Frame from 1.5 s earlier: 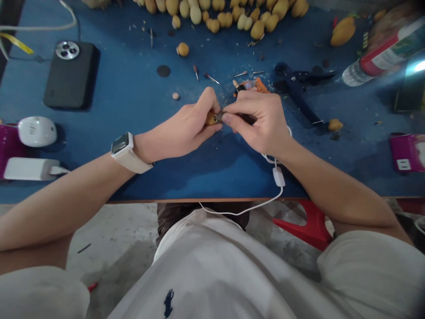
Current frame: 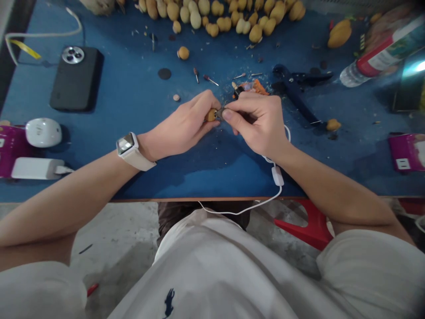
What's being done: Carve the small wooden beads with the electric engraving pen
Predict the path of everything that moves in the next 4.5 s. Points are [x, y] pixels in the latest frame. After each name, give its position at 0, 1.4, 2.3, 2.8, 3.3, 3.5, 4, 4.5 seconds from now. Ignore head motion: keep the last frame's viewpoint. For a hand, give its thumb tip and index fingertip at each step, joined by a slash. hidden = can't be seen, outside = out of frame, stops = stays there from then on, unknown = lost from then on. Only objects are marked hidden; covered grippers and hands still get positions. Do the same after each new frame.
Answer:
left hand: [220, 122]/[218, 120] [219, 121]/[217, 113] [216, 126]/[214, 117] [214, 118]/[212, 112] [221, 121]/[210, 124] [221, 129]/[211, 125] [216, 122]/[210, 119] [217, 126]/[209, 117]
right hand: [212, 111]/[225, 128] [211, 110]/[222, 123] [206, 114]/[227, 132] [207, 112]/[222, 127] [224, 116]/[216, 122] [214, 114]/[219, 127] [206, 113]/[222, 131] [207, 113]/[219, 130]

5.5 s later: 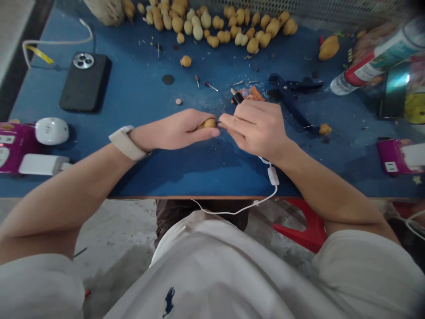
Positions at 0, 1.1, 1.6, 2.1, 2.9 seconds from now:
small tan gourd bead: [209, 124] [211, 121] [188, 89] [205, 103] [210, 110]
thin metal carving bit: [218, 122] [220, 118] [233, 101] [227, 105] [222, 109]
left hand: [223, 134]/[200, 138] [218, 130]/[206, 124] [195, 97]/[192, 94] [206, 111]/[211, 107] [211, 119]/[225, 102]
right hand: [215, 119]/[219, 126] [208, 119]/[222, 132] [228, 99]/[231, 112] [228, 104]/[226, 115] [223, 108]/[218, 119]

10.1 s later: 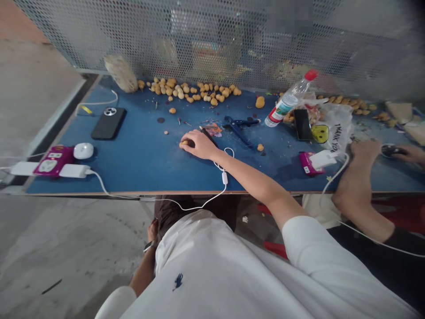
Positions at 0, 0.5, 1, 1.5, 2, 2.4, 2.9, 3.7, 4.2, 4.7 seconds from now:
small tan gourd bead: [185, 143] [184, 143] [185, 143] [185, 144] [187, 145] [195, 151] hidden hidden hidden [186, 144]
left hand: [165, 222]/[164, 226] [164, 223]/[160, 222] [162, 221]/[158, 220] [138, 220]/[138, 221] [162, 138]/[153, 142] [186, 141]/[180, 140] [189, 148]/[185, 149] [184, 142]/[187, 146] [186, 147]/[187, 151] [185, 149]/[190, 148]
right hand: [179, 145]/[181, 145] [180, 145]/[181, 145] [181, 145]/[182, 145] [181, 146]/[183, 146] [183, 147]/[184, 147] [189, 153]/[189, 153] [188, 151]/[186, 140] [180, 149]/[190, 145] [182, 151]/[186, 150] [183, 153]/[190, 156]

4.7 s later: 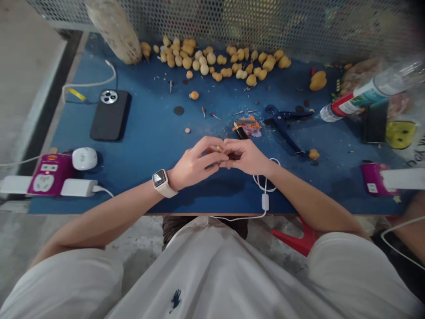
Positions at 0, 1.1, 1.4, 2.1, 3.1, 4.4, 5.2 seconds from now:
black electric engraving pen with white cord: [242, 134] [241, 136] [237, 146] [236, 148] [235, 148] [238, 137] [248, 134]
thin metal carving bit: hidden hidden [212, 131] [217, 139] [216, 139] [222, 119] [240, 112]
left hand: [217, 157]/[226, 158] [216, 139]/[208, 120] [209, 130]/[200, 116] [212, 136]/[202, 124] [211, 136]/[199, 124] [250, 200]/[255, 206] [270, 192]/[264, 193]
right hand: [216, 166]/[221, 164] [229, 140]/[233, 131] [225, 154]/[226, 139] [224, 157]/[224, 141] [225, 155]/[225, 143] [224, 140]/[227, 131] [227, 135]/[234, 138]

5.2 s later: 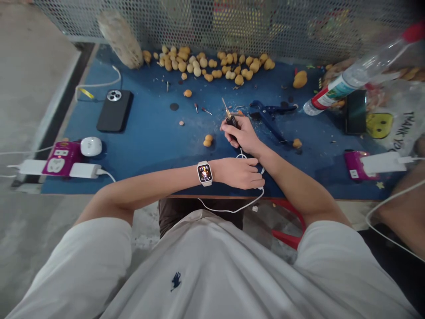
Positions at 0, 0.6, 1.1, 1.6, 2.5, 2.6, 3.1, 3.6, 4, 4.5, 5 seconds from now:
small tan gourd bead: [208, 141] [208, 141] [208, 141] [208, 135] [201, 119] stops
thin metal carving bit: [224, 105] [224, 104] [226, 102] [227, 105] [214, 123] stops
left hand: [257, 178]/[253, 181] [259, 177]/[255, 180] [251, 172]/[257, 177] [205, 138]/[203, 137] [199, 125]/[206, 116] stops
right hand: [213, 125]/[223, 130] [213, 124]/[222, 129] [215, 122]/[224, 127] [217, 122]/[227, 128] [216, 132]/[224, 136] stops

